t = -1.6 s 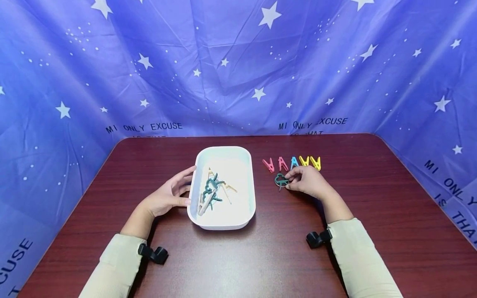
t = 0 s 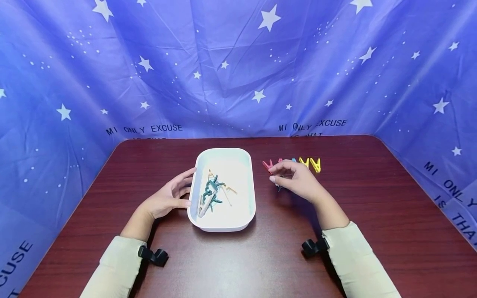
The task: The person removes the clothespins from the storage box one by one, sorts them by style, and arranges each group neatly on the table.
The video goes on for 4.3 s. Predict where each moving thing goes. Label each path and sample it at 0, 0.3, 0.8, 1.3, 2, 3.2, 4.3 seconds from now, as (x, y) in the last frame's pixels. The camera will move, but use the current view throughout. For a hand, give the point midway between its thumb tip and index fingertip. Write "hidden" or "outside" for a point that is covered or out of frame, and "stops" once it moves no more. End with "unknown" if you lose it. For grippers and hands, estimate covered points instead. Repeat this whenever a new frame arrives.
green plastic clip: (215, 185) (215, 185) (215, 185) (215, 185) (215, 185) (213, 184) (215, 171)
right hand: (274, 177) (266, 174) (249, 162) (232, 153) (220, 157) (220, 183) (224, 169)

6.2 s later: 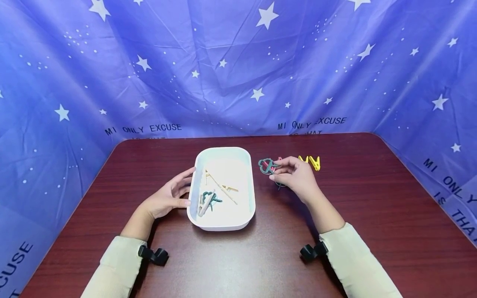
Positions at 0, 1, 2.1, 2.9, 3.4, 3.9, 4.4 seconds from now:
green plastic clip: (268, 166) (299, 172) (301, 181) stops
right hand: (277, 172) (306, 178) (311, 187) (311, 184) (306, 169) (288, 162) (257, 161)

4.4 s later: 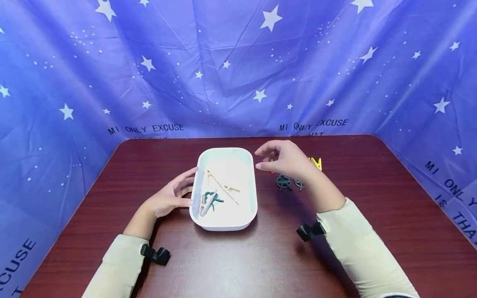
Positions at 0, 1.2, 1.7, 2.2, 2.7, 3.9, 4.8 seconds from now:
green plastic clip: (212, 198) (212, 198) (212, 198) (212, 198) (212, 199) (216, 187) (228, 173)
off-white clothespin: (207, 204) (207, 204) (207, 204) (207, 204) (207, 204) (206, 206) (215, 214)
right hand: (260, 161) (217, 169) (211, 183) (211, 194) (212, 196) (216, 182) (231, 167)

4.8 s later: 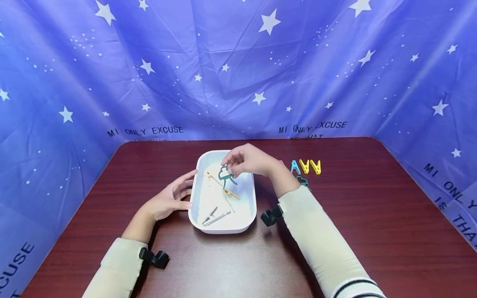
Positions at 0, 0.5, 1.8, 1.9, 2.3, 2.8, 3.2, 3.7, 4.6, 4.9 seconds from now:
green plastic clip: (227, 175) (234, 176) (273, 181) (277, 181) (289, 182) (305, 179) (313, 180) (321, 182) stops
right hand: (230, 170) (239, 169) (281, 175) (285, 176) (297, 177) (312, 174) (320, 175) (327, 176) stops

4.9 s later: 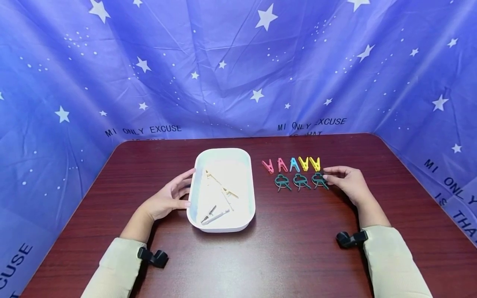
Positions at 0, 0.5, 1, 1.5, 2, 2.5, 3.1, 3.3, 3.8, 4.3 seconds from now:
right hand: (329, 174) (328, 169) (313, 171) (292, 172) (270, 166) (250, 157) (228, 150) (222, 152) (214, 155) (213, 168)

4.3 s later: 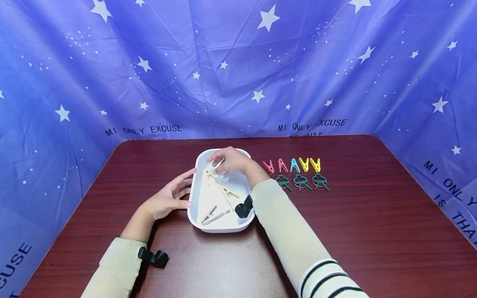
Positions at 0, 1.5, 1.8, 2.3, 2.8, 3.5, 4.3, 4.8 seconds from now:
cream clothespin: (211, 177) (212, 169) (215, 163) (225, 156) (237, 161) (265, 176) (283, 201) (284, 201)
right hand: (214, 168) (220, 170) (223, 164) (235, 161) (246, 165) (275, 184) (294, 207) (292, 211)

